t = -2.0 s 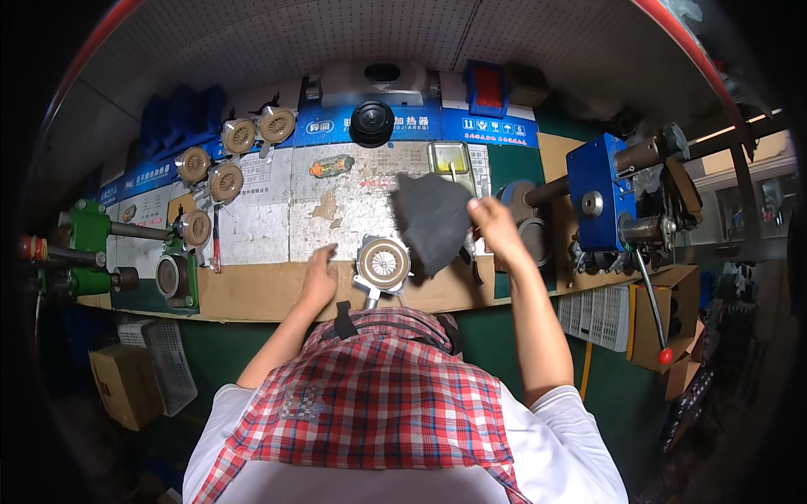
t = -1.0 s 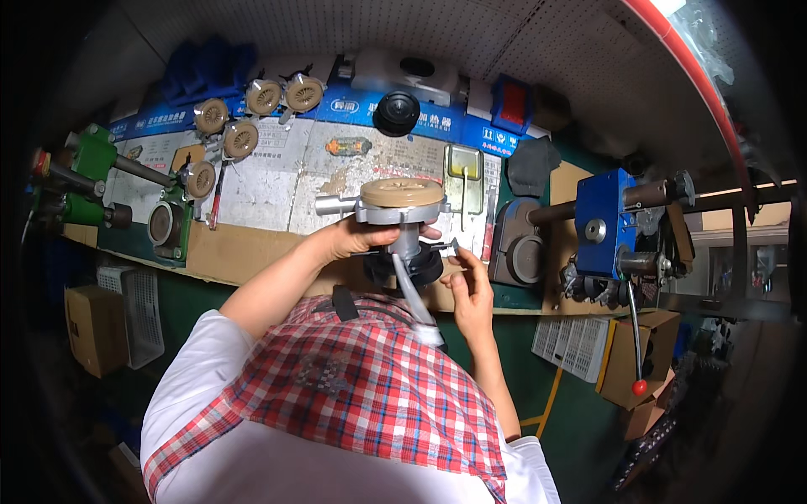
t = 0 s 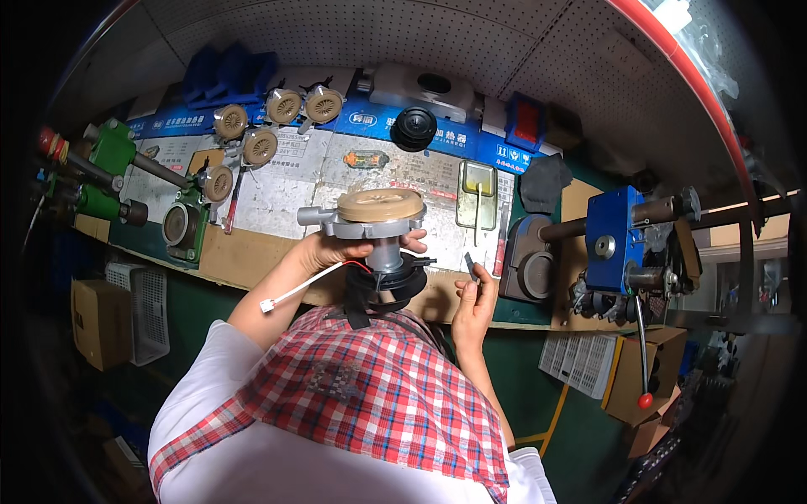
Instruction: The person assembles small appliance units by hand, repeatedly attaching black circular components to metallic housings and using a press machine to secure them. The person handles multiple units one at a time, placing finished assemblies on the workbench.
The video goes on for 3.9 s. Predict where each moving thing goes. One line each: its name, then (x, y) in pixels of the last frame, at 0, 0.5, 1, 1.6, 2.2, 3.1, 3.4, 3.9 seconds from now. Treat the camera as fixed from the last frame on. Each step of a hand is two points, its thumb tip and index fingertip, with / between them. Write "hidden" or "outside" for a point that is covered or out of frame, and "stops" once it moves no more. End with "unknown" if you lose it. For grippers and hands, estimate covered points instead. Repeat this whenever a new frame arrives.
metal blower assembly with black fan: (381, 239) (375, 239) (462, 278) (588, 354) (612, 304) hidden hidden hidden
metal motor housing with tan impeller: (217, 184) (217, 184) (217, 184) (217, 184) (217, 184) (216, 190) (281, 206) (327, 240)
left hand: (371, 254)/(414, 237) (364, 256)/(412, 229) (438, 250)/(463, 285) (410, 264)/(412, 270) (392, 289)/(394, 290) (219, 190)/(207, 182) (287, 227)/(284, 220) (297, 289)/(308, 274)
right hand: (471, 282)/(476, 267) (437, 288)/(450, 265) (467, 302)/(489, 274) (596, 356)/(592, 360) (618, 302)/(610, 311) (458, 322)/(455, 323) (479, 223)/(484, 223) (478, 229)/(480, 235)

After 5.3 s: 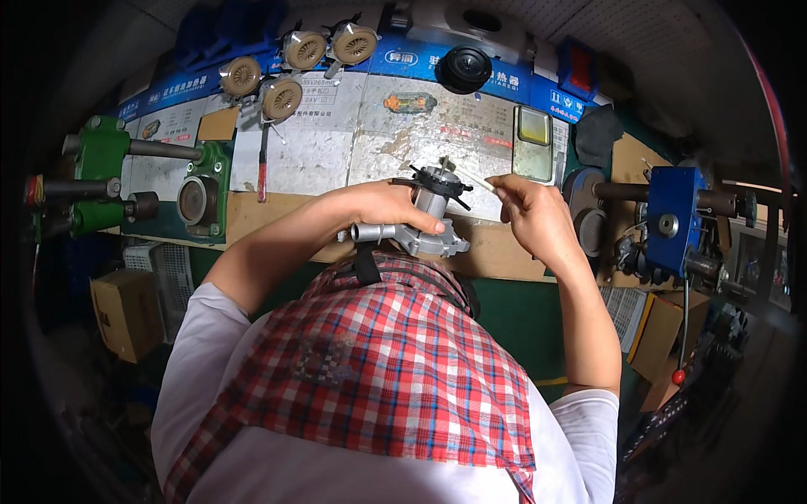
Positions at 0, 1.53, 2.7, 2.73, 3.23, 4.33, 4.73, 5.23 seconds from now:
metal motor housing with tan impeller: (426, 219) (371, 163) (549, 269) (555, 270) (569, 235) (586, 239) (585, 236) (577, 237)
black round fan wheel: (464, 68) (464, 67) (581, 251) (584, 250) (588, 221) (614, 227) (612, 227) (595, 227)
thin pale brush: (470, 176) (530, 155) stops
steel press lever with red knob: (685, 328) (685, 328) (685, 328) (685, 328) (685, 328) (651, 292) (645, 280) (620, 257)
left hand: (439, 235)/(433, 225) (385, 173)/(376, 152) (559, 280)/(550, 263) (566, 279)/(556, 263) (582, 232)/(589, 201) (611, 246)/(615, 206) (611, 246)/(616, 212) (601, 242)/(581, 203)
right hand: (505, 194)/(495, 183) (462, 84)/(463, 70) (605, 234)/(586, 238) (609, 233)/(591, 236) (608, 216)/(607, 210) (630, 312)/(631, 313) (625, 296)/(620, 301) (604, 264)/(605, 265)

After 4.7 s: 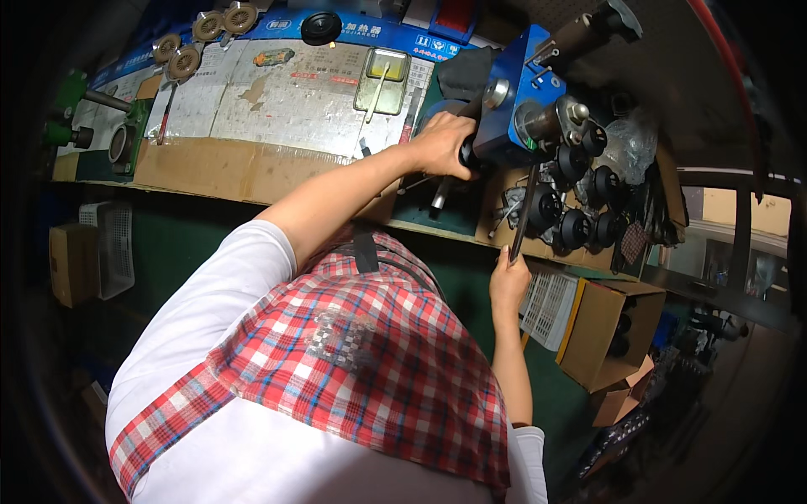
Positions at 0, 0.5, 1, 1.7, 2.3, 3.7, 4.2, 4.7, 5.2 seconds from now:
metal motor housing with tan impeller: (451, 176) (444, 180) (443, 179) (340, 97) (257, 90) (270, 43) stops
metal motor housing with tan impeller: (240, 18) (240, 18) (240, 18) (240, 18) (240, 18) (240, 18) (222, 76) (229, 121) (240, 115)
black round fan wheel: (470, 151) (455, 156) (462, 147) (316, 127) (214, 130) (271, 19) stops
thin pale brush: (377, 92) (377, 92) (377, 92) (377, 92) (377, 92) (377, 92) (399, 103) (377, 96) (238, 72)
steel press lever with red knob: (523, 217) (503, 203) (566, 247) (572, 257) stops
left hand: (470, 174)/(475, 135) (455, 170)/(439, 135) (476, 138)/(458, 151) (312, 157)/(312, 107) (228, 96)/(252, 74) (225, 42)/(219, 33) (226, 99)/(229, 86) (204, 151)/(193, 127) (235, 117)/(232, 120)
right hand: (506, 247)/(503, 258) (489, 218)/(493, 221) (578, 310)/(546, 275) (332, 154)/(363, 116) (267, 133)/(248, 101) (307, 10)/(324, 11) (394, 117)/(401, 120) (362, 120)/(366, 125) (262, 95)/(253, 75)

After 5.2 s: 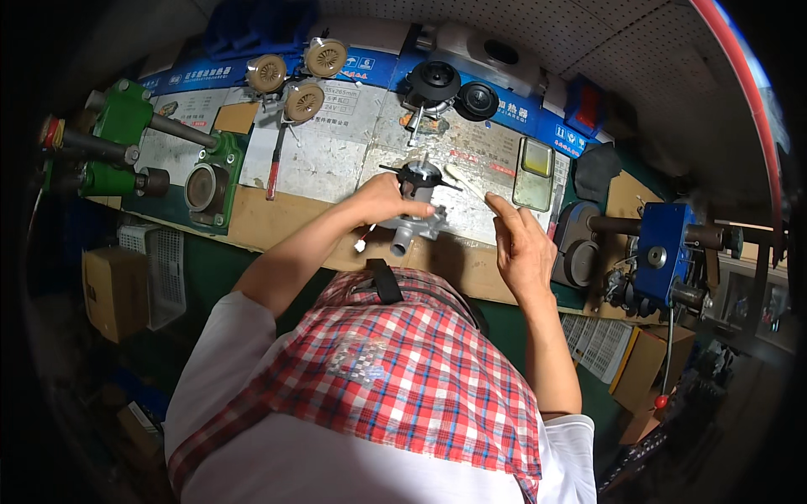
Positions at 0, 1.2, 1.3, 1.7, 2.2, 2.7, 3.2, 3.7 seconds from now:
metal motor housing with tan impeller: (416, 202) (412, 205) (409, 203) (409, 198) (376, 194) (403, 170) (501, 253) (543, 285)
black round fan wheel: (477, 101) (477, 101) (477, 101) (477, 101) (473, 100) (509, 122) (549, 257) (573, 269)
thin pale brush: (469, 184) (479, 169) (473, 161) (509, 166) (531, 176) stops
left hand: (427, 213)/(408, 206) (429, 203)/(432, 205) (425, 199)/(428, 203) (427, 189)/(428, 196) (393, 179)/(397, 189) (408, 182)/(396, 151) (517, 239)/(526, 203) (545, 296)/(537, 271)
right hand: (502, 223)/(496, 200) (494, 193)/(492, 179) (492, 183)/(488, 167) (514, 187)/(515, 177) (474, 126)/(486, 106) (539, 120)/(522, 112) (576, 240)/(564, 219) (591, 257)/(569, 265)

